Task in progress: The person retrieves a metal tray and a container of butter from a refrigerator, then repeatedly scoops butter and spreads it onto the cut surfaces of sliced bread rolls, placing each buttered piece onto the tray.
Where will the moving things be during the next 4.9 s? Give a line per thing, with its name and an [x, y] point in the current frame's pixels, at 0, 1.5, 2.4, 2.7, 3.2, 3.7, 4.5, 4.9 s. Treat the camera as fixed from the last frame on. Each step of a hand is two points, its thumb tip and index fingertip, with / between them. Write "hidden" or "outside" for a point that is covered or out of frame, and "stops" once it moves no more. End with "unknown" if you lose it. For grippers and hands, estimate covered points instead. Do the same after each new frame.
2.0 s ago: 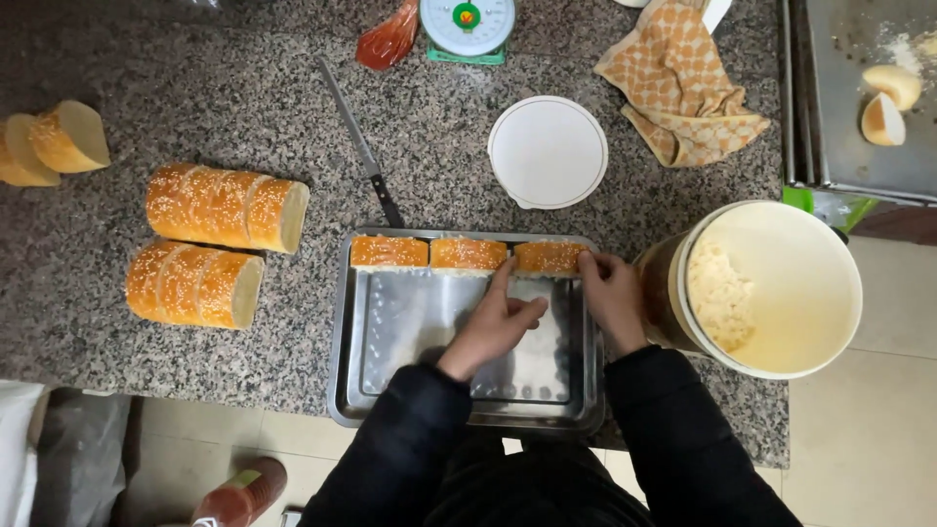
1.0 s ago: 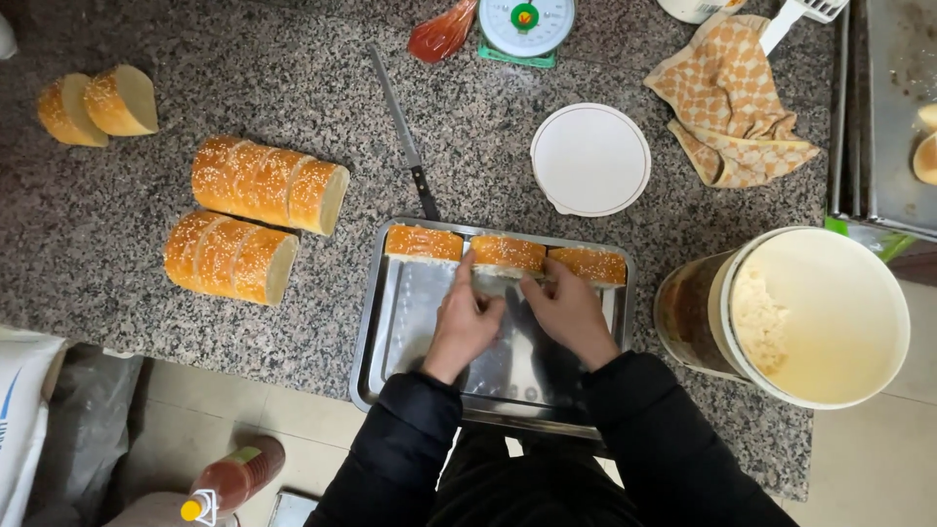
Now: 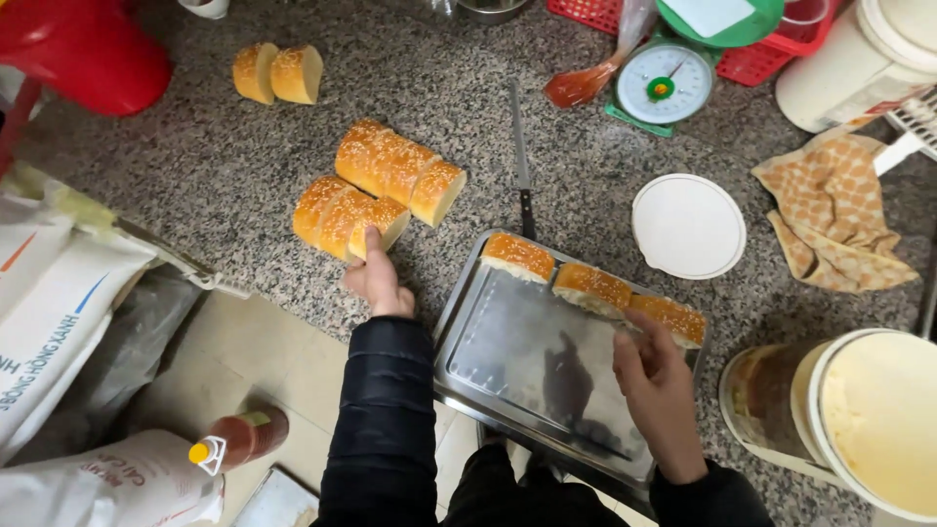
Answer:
sesame bread slice: [379, 230] [855, 419] [812, 407] [852, 427] [893, 410] [889, 404] [812, 437] [798, 421]
left hand: [372, 228]/[362, 250] [832, 451]/[901, 405] [786, 425]/[849, 402] [833, 444]/[893, 413] [881, 444]/[936, 353] [885, 445]/[930, 349] [811, 456]/[847, 430] [796, 442]/[834, 418]
right hand: [622, 338]/[621, 311] outside outside outside outside outside outside outside

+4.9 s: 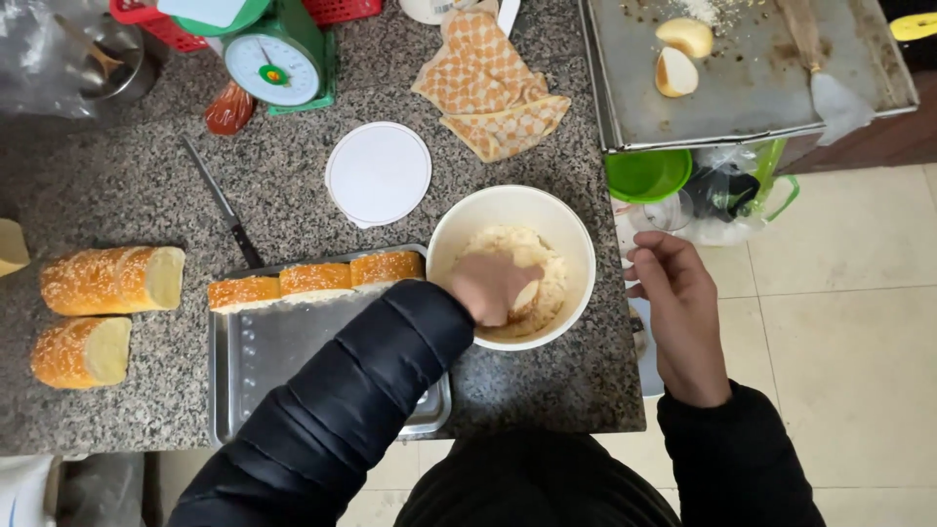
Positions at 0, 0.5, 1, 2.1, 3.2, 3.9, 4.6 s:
sesame bread slice: [520, 285] [505, 264] [462, 264] [550, 282] [524, 284] [461, 256] [437, 262]
left hand: [509, 309]/[540, 266] [488, 289]/[526, 214] [436, 305]/[441, 210] [542, 347]/[579, 211] [507, 317]/[546, 264] [442, 297]/[450, 195] [416, 302]/[413, 200]
right hand: [644, 251]/[639, 240] [636, 248]/[630, 239] [521, 264]/[499, 243] [566, 289]/[560, 224] [663, 244]/[642, 239] [554, 273]/[550, 247] [544, 308]/[527, 299]

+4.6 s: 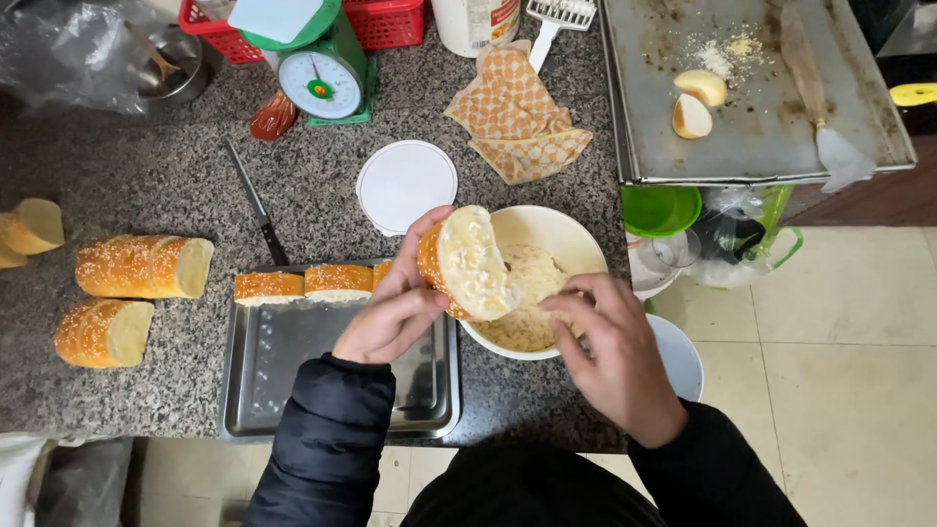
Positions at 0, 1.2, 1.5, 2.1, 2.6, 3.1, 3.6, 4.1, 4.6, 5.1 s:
sesame bread slice: [467, 263] [271, 347] [264, 321] [277, 315] [270, 315] stops
sesame bread slice: [184, 268] [184, 268] [184, 268] [184, 268] [184, 268] [180, 264] [195, 253] [171, 292] [418, 287] [380, 257]
left hand: [443, 300]/[447, 207] [249, 367]/[240, 348] [233, 344]/[236, 324] [247, 340]/[254, 322] [233, 337]/[239, 318] [143, 275]/[177, 305] [181, 252]/[182, 283] [118, 303]/[104, 269] [418, 337]/[373, 230] [394, 281]/[331, 211]
right hand: [562, 316]/[548, 305] [301, 345]/[321, 333] [294, 318]/[321, 315] [304, 310]/[332, 312] [298, 310]/[323, 312] [253, 315]/[260, 309] [270, 324]/[276, 315] [263, 333]/[273, 281] [471, 339]/[489, 256] [581, 287]/[592, 297]

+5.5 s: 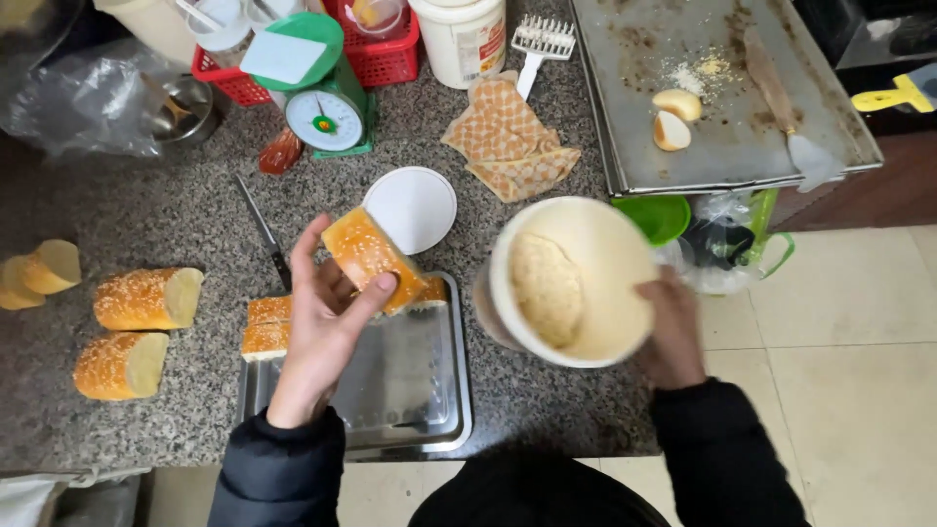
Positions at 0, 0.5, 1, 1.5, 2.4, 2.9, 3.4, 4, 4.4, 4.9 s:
sesame bread slice: [375, 259] [537, 275] [548, 295] [543, 284] [504, 300] [502, 299] [501, 303] [501, 300] [508, 303] [494, 264]
plastic butter tub: [568, 281] [542, 298] stops
left hand: [394, 280]/[327, 219] [533, 326]/[551, 239] [530, 329]/[563, 281] [534, 317]/[557, 273] [474, 327]/[493, 239] [471, 327]/[492, 243] [482, 331]/[501, 247] [479, 329]/[493, 242] [493, 333]/[508, 239] [481, 301]/[467, 215]
right hand: [634, 286]/[637, 288] [593, 300]/[598, 309] [649, 302]/[642, 326] [668, 298]/[655, 318] [570, 261]/[563, 246] [556, 297]/[551, 287] [530, 294]/[527, 285] [570, 284]/[595, 277] [538, 274]/[583, 237] [546, 312]/[574, 262]

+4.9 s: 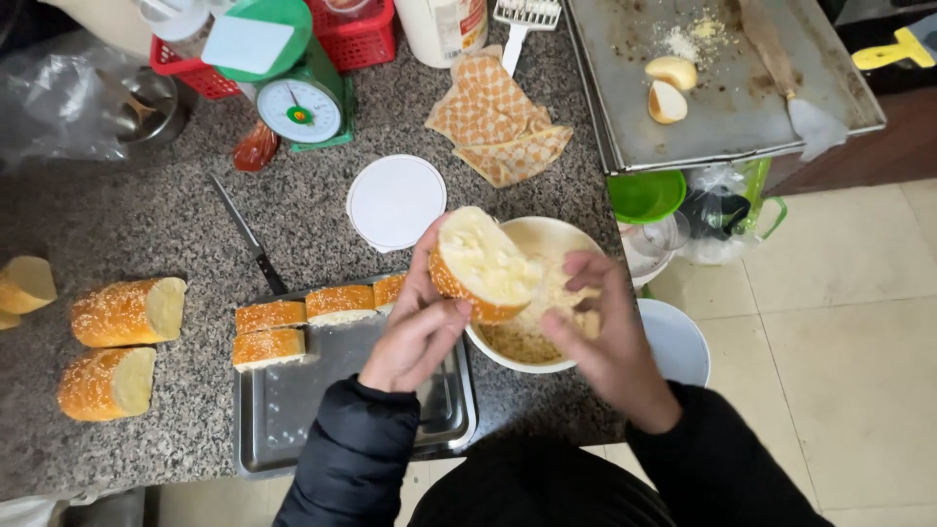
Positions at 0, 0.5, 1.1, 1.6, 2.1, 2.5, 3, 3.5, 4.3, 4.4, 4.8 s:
sesame bread slice: [483, 266] [573, 292] [541, 295] [544, 295] [541, 305] [500, 279] [496, 289] [490, 286] [506, 315] [502, 314] [488, 303]
left hand: [472, 310]/[452, 217] [543, 361]/[524, 224] [526, 333]/[563, 269] [529, 329]/[553, 271] [526, 325]/[560, 273] [488, 317]/[497, 226] [474, 332]/[480, 235] [466, 328]/[468, 235] [488, 354]/[496, 259] [479, 352]/[484, 257] [467, 345]/[465, 249]
right hand: [541, 318]/[567, 260] [589, 294]/[585, 249] [648, 260]/[636, 252] [671, 255]/[653, 255] [654, 255]/[638, 259] [599, 272]/[593, 256] [531, 297]/[519, 288] [551, 319]/[539, 298] [534, 284]/[528, 283] [556, 279]/[551, 281] [560, 310]/[558, 298]

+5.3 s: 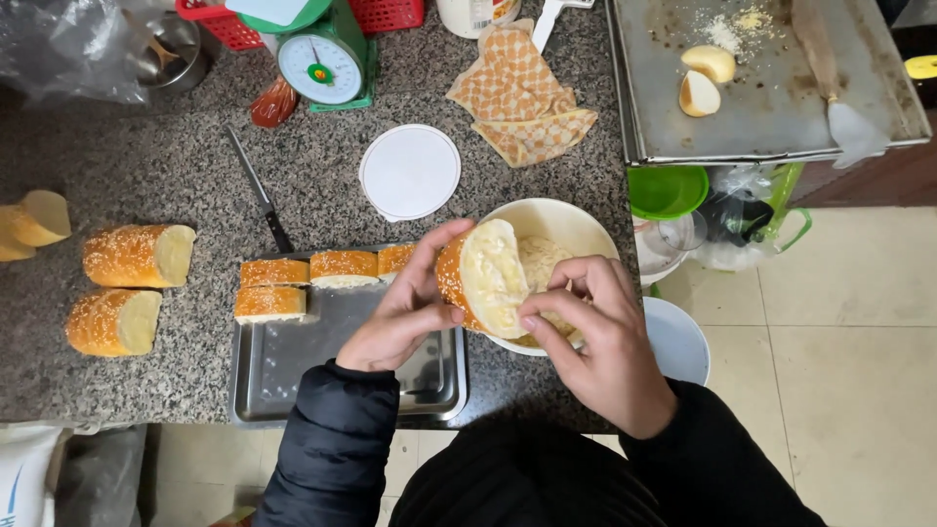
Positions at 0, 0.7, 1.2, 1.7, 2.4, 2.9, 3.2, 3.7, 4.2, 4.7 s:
sesame bread slice: [483, 278] [475, 303] [334, 326] [345, 304] [340, 298] stops
sesame bread slice: [133, 322] [133, 322] [133, 322] [133, 322] [133, 322] [133, 322] [128, 319] [113, 316] [256, 322] [499, 278]
left hand: [461, 316]/[465, 221] [461, 345]/[457, 244] [321, 356]/[293, 312] [315, 332]/[307, 309] [310, 334]/[305, 303] [143, 361]/[148, 368] [95, 337]/[138, 355] [101, 313]/[92, 351] [215, 335]/[198, 293] [503, 335]/[485, 220]
right hand: [531, 314]/[529, 310] [505, 310]/[537, 264] [388, 349]/[411, 313] [373, 299]/[398, 298] [367, 292]/[390, 292] [356, 291]/[361, 292] [313, 293]/[311, 297] [326, 307]/[328, 306] [313, 366]/[318, 286] [587, 310]/[600, 259]

